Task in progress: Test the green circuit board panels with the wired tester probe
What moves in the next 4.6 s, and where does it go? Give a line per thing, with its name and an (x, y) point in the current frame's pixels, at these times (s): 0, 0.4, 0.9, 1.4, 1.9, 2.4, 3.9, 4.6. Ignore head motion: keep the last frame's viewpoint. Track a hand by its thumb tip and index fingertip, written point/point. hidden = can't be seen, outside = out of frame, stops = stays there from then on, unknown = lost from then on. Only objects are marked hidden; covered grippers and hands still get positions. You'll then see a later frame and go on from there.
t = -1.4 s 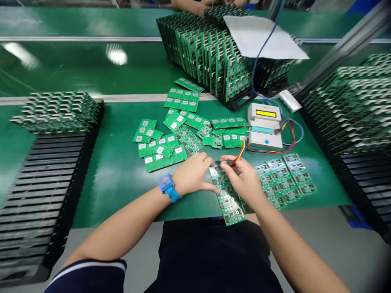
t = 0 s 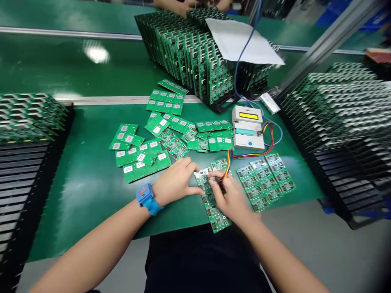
left hand: (205, 195)/(198, 173) (205, 193)/(198, 173) (206, 195)/(198, 173) (205, 194)/(198, 173) (206, 193)/(198, 173) (205, 193)/(198, 173) (206, 194)/(203, 172) (207, 195)/(206, 171)

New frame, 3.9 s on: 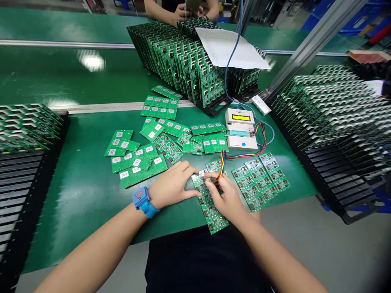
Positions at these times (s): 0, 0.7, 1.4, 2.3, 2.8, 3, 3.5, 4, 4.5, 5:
wired tester probe: (216, 182) (216, 184) (222, 193) (219, 194) (220, 194) stops
left hand: (202, 196)/(198, 175) (203, 198)/(202, 173) (202, 199)/(201, 172) (203, 194)/(208, 171) (205, 197)/(208, 171) (204, 194)/(211, 178) (204, 193)/(206, 170) stops
right hand: (210, 183)/(205, 178) (211, 188)/(208, 180) (216, 197)/(212, 190) stops

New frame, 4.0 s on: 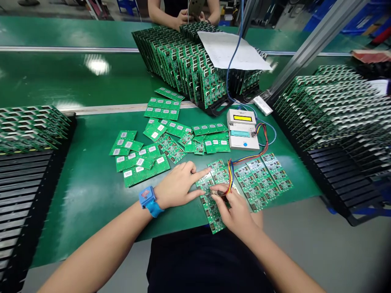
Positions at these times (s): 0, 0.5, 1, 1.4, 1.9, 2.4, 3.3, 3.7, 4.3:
wired tester probe: (221, 194) (221, 193) (223, 195) (228, 202) (227, 206) stops
right hand: (216, 197)/(211, 190) (216, 196)/(211, 189) (217, 198)/(212, 190) (223, 206)/(218, 198) (222, 208)/(217, 201) stops

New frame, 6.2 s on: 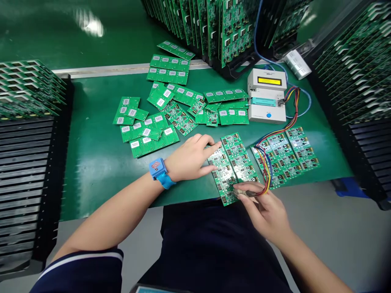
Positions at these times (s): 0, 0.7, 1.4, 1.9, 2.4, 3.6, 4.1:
wired tester probe: (250, 194) (248, 196) (247, 195) (248, 195) (248, 195) (250, 194) (279, 189)
left hand: (218, 169)/(222, 144) (217, 168)/(223, 144) (217, 167)/(222, 144) (231, 175)/(234, 149) (230, 174)/(232, 149) stops
right hand: (242, 197)/(238, 188) (242, 198)/(236, 190) (242, 198)/(236, 190) (243, 199)/(237, 190) (243, 198)/(236, 189) (242, 197)/(238, 189) (269, 191)/(266, 181)

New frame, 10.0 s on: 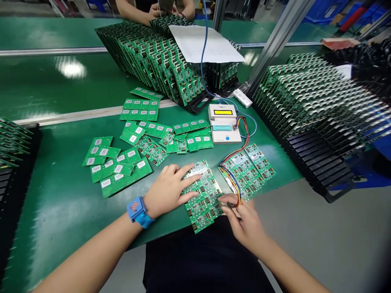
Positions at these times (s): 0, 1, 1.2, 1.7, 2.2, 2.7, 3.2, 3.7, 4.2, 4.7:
wired tester probe: (230, 205) (231, 205) (230, 204) (230, 205) (230, 205) (230, 205) (230, 204) (230, 206) (231, 192) (227, 190)
left hand: (196, 192)/(202, 176) (227, 148)/(230, 138) (206, 156)/(211, 147) (196, 189)/(197, 163) (196, 186)/(197, 166) (194, 185)/(198, 167) (194, 184)/(199, 168) (195, 183)/(198, 173) (197, 185)/(199, 176) (196, 185)/(198, 176)
right hand: (227, 208)/(221, 201) (228, 208)/(222, 202) (227, 208)/(222, 203) (227, 208)/(222, 202) (226, 209)/(221, 203) (227, 208)/(221, 203) (227, 208)/(221, 203) (227, 208)/(221, 202) (225, 197)/(222, 189) (222, 194)/(218, 187)

